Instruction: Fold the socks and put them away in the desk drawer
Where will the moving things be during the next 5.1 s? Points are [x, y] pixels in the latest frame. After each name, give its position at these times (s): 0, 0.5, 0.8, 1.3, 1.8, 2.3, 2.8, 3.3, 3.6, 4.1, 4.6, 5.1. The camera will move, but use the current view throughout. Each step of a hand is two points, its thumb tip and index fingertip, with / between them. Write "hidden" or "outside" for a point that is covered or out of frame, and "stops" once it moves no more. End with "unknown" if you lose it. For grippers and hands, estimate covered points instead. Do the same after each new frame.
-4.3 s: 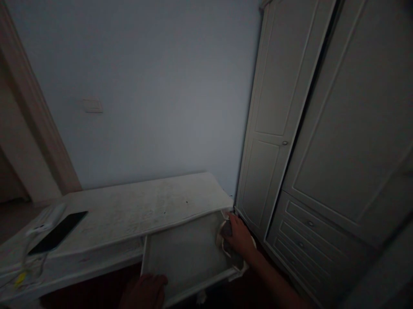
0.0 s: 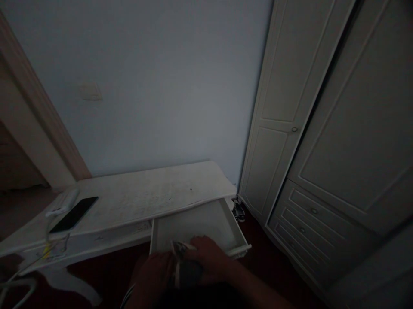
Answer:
gray and beige cloth: [186, 268] [189, 263] [181, 270] [207, 250] [178, 264] [214, 220] [192, 217] [164, 235] [178, 250] [206, 220] [170, 234] [197, 232]
left hand: [167, 263]/[173, 262] [170, 260]/[175, 243] [169, 260]/[174, 241] [169, 262]/[171, 268] [169, 260]/[177, 248] [177, 267]/[174, 273] [176, 279]/[176, 273] [176, 280]/[175, 271] stops
right hand: [191, 284]/[184, 258] [197, 299]/[187, 253] [177, 298]/[174, 265] [215, 265]/[208, 239] [179, 287]/[172, 259] [214, 231]/[216, 212] [193, 218]/[193, 203] [162, 247]/[157, 228] [187, 258]/[176, 249] [208, 218]/[206, 207] [171, 252]/[166, 228] [202, 243]/[198, 223]

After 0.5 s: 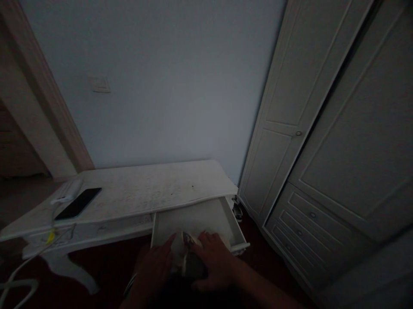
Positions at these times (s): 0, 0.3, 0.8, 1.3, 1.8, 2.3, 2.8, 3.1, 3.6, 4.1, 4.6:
gray and beige cloth: [188, 257] [180, 264] [206, 247] [177, 258] [214, 218] [192, 214] [164, 229] [177, 245] [206, 217] [170, 229] [197, 228]
left hand: [170, 253]/[176, 238] [169, 253]/[174, 236] [169, 256]/[170, 261] [168, 254]/[177, 243] [176, 261]/[173, 267] [175, 273]/[175, 267] [174, 274]/[174, 265] stops
right hand: [195, 292]/[187, 248] [176, 291]/[174, 259] [214, 261]/[208, 236] [179, 280]/[172, 253] [213, 229]/[216, 210] [193, 215]/[194, 200] [162, 241]/[158, 223] [185, 253]/[175, 244] [208, 216]/[206, 205] [171, 246]/[167, 223] [201, 240]/[197, 220]

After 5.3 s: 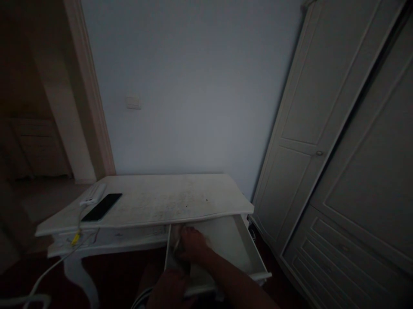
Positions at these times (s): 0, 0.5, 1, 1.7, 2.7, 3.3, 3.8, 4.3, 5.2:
gray and beige cloth: [180, 248] [206, 255] [218, 238] [186, 258] [208, 242] [221, 255] [227, 230] [235, 230] [190, 242]
left hand: [189, 300]/[187, 287] [187, 299]/[184, 289] [186, 299]/[183, 291] [187, 299]/[187, 289] [188, 274]/[188, 277] [214, 270]/[224, 233] [220, 227]/[223, 216] [240, 240]/[236, 223] [186, 243]/[191, 228]
right hand: [176, 260]/[179, 235] [210, 274]/[207, 247] [211, 231]/[214, 220] [176, 271]/[174, 254] [200, 245]/[201, 227] [222, 285]/[220, 266] [215, 292]/[222, 284] [214, 289]/[221, 282] [216, 285]/[223, 281]

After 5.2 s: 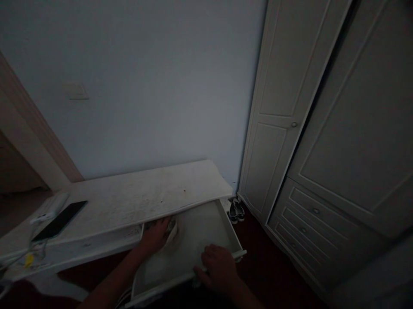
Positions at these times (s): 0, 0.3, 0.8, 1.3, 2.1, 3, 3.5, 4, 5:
gray and beige cloth: [172, 233] [183, 222] [220, 231] [183, 251] [201, 220] [170, 239] [206, 221] [204, 235] [193, 225]
left hand: [166, 235]/[172, 219] [181, 215]/[181, 209] [218, 236]/[223, 225] [181, 261]/[189, 249] [202, 221]/[205, 208] [168, 237]/[175, 222] [204, 219]/[206, 210] [207, 253]/[215, 238] [193, 224]/[197, 213]

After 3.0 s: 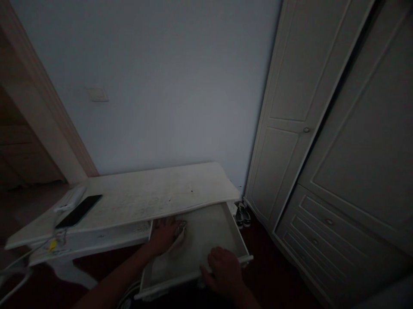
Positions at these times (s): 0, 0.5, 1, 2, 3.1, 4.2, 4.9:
gray and beige cloth: [176, 238] [212, 223] [210, 237] [198, 226] [182, 243] [190, 255] [192, 221]
left hand: [175, 236]/[181, 221] [210, 221]/[212, 212] [212, 256]/[220, 241] [199, 225]/[203, 214] [177, 239]/[186, 228] [186, 261]/[195, 252] [191, 215]/[193, 207]

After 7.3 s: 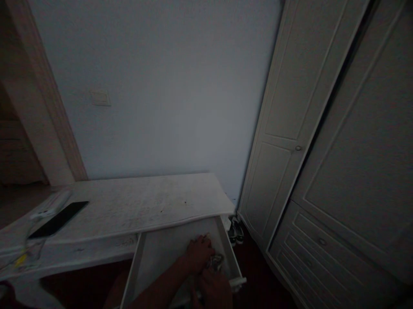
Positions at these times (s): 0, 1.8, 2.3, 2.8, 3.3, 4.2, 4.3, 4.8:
gray and beige cloth: [212, 257] [178, 237] [200, 259] [162, 260] [169, 242] [212, 260] [205, 260] [167, 250]
left hand: [207, 263]/[214, 258] [178, 230]/[179, 222] [201, 273]/[203, 268] [166, 253]/[172, 246] [171, 238]/[171, 223] [209, 263]/[215, 261] [204, 270]/[208, 264] [169, 246]/[173, 232]

